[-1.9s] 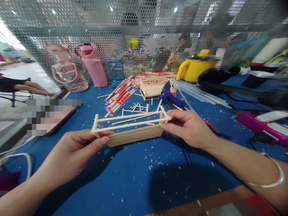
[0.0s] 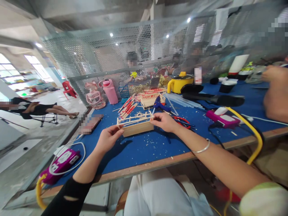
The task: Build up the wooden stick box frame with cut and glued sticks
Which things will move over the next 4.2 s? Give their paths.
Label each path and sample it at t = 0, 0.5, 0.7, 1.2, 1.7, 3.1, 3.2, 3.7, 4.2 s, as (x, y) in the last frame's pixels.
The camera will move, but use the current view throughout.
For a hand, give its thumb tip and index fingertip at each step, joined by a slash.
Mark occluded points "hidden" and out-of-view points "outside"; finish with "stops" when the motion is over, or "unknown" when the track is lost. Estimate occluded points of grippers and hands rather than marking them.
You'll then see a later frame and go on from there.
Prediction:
blue hot glue gun: (160, 106) (160, 106) (160, 106) (159, 105) (178, 90) (175, 125) (175, 125) (171, 125) (173, 125)
thin wooden stick: hidden hidden hidden hidden hidden (145, 130) (142, 133) (113, 135) (112, 139)
left hand: (123, 130)/(123, 128) (143, 131)/(148, 125) (138, 128)/(141, 124) (136, 127)/(141, 124) (136, 128)/(141, 125) (135, 134)/(140, 131) (132, 137)/(136, 134) (122, 140)/(119, 140) (122, 141)/(120, 141)
right hand: (151, 122)/(152, 123) (151, 122)/(152, 123) (151, 122)/(153, 124) (160, 106)/(162, 103) (172, 96)/(174, 99) (171, 131)/(170, 128) (171, 131)/(170, 128) (168, 130)/(165, 126) (170, 132)/(168, 128)

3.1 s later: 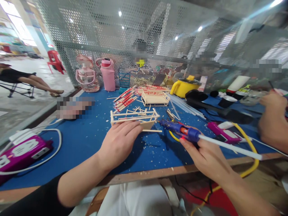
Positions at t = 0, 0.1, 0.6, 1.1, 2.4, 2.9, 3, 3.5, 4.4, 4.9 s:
wooden stick box frame: (135, 121) (133, 124) (132, 125) (132, 127) (135, 125) (134, 123) (134, 123) (134, 123) (132, 126) (133, 127)
blue hot glue gun: (184, 131) (184, 131) (179, 130) (182, 131) (175, 140) (149, 139) (148, 139) (150, 138) (181, 129) (175, 127)
thin wooden stick: (148, 131) (145, 134) (104, 128) (101, 133) (106, 134) (106, 136) (106, 136) (106, 135) (105, 138) (106, 138)
left hand: (135, 133)/(141, 130) (131, 136)/(137, 134) (116, 137)/(111, 136) (114, 139)/(111, 137) (113, 139)/(115, 135) (114, 139)/(116, 135) (114, 139)/(116, 135) (114, 139)/(116, 136) (114, 141)/(115, 138) (113, 142)/(115, 140)
right hand: (181, 138)/(178, 133) (181, 138)/(177, 133) (176, 137)/(172, 130) (180, 140)/(175, 133) (171, 150)/(166, 145) (146, 150)/(145, 153) (145, 150)/(144, 152) (146, 149)/(145, 150) (179, 138)/(176, 128) (174, 134)/(172, 126)

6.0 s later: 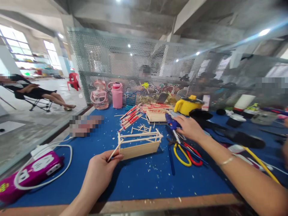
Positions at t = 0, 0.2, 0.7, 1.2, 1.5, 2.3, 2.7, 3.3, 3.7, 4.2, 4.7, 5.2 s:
wooden stick box frame: (140, 146) (139, 146) (126, 144) (131, 146) (144, 137) (144, 135) (144, 136) (142, 136) (142, 136) (144, 126) (160, 141) (160, 143)
thin wooden stick: (115, 151) (115, 151) (114, 154) (119, 151) (152, 125) (147, 134) (145, 134) (142, 134) (142, 133) hidden hidden hidden
left hand: (122, 155)/(124, 153) (121, 154)/(124, 152) (121, 155)/(118, 157) (121, 155)/(120, 155) (128, 142)/(128, 143) (128, 140)/(126, 142) (128, 141)/(126, 142) (129, 141)/(126, 143) (129, 141)/(126, 144) (133, 135)/(132, 138) (134, 124)/(129, 125) (150, 134)/(144, 125)
right hand: (177, 128)/(174, 121) (172, 126)/(169, 121) (129, 152)/(122, 148) (134, 141)/(130, 143) (168, 126)/(166, 123) (164, 134)/(163, 133) (161, 134)/(160, 133) (160, 134)/(157, 133) (164, 135)/(159, 132) (158, 144)/(156, 136) (165, 139)/(159, 127) (163, 143)/(157, 130)

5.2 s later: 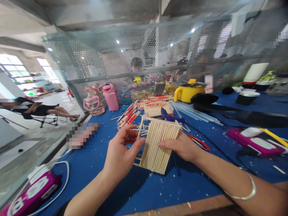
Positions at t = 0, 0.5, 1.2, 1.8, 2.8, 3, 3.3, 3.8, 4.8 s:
wooden stick box frame: (156, 145) (154, 147) (148, 147) (149, 130) (148, 132) (148, 132) (146, 134) (147, 136) (141, 138)
left hand: (143, 137)/(136, 126) (146, 138)/(134, 120) (143, 135)/(132, 119) (131, 133)/(126, 122) (141, 151)/(133, 126) (141, 151)/(134, 127) (142, 149)/(135, 128) (143, 148)/(131, 126) (129, 134)/(117, 118)
right hand: (158, 144)/(150, 129) (155, 150)/(145, 135) (152, 147)/(144, 133) (150, 126)/(147, 118) (149, 129)/(147, 122) (149, 130)/(147, 123) (147, 131)/(147, 124) (148, 132)/(147, 124) (143, 139)/(139, 126)

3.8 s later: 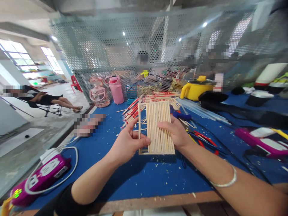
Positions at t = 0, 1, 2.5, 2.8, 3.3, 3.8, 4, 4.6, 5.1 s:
wooden stick box frame: (156, 128) (151, 128) (146, 134) (146, 136) (146, 136) (143, 138) (148, 129) (155, 123) (153, 125)
left hand: (153, 139)/(139, 118) (141, 124)/(127, 108) (144, 131)/(129, 107) (144, 131)/(128, 109) (141, 126)/(123, 107) (136, 122)/(120, 105) (129, 118)/(115, 102) (124, 128)/(129, 132) (132, 122)/(123, 128)
right hand: (158, 124)/(156, 116) (154, 130)/(149, 118) (149, 134)/(145, 122) (150, 132)/(146, 121) (148, 134)/(145, 122) (146, 135)/(142, 123) (151, 127)/(149, 118) (158, 123)/(156, 115) (156, 125)/(154, 116)

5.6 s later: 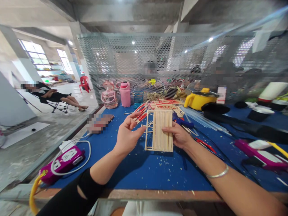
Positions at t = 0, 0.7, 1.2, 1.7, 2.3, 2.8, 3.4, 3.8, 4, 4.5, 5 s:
wooden stick box frame: (159, 130) (159, 132) (151, 137) (151, 137) (151, 137) (155, 140) (151, 130) (152, 129) (153, 127) (150, 125) (148, 127)
left hand: (145, 126)/(134, 130) (147, 129)/(136, 137) (150, 130)/(127, 106) (153, 134)/(126, 107) (150, 131)/(132, 108) (148, 132)/(142, 125) (150, 131)/(139, 116) (151, 131)/(137, 114) (149, 128)/(134, 111) (141, 122)/(142, 117) (139, 121)/(141, 120)
right hand: (162, 129)/(159, 122) (159, 130)/(156, 124) (162, 132)/(161, 122) (148, 156)/(142, 151) (150, 176)/(143, 165) (160, 128)/(163, 133) (158, 130)/(158, 126) (160, 129)/(159, 126) (161, 127)/(161, 125) (158, 129)/(158, 128) (155, 132)/(152, 130)

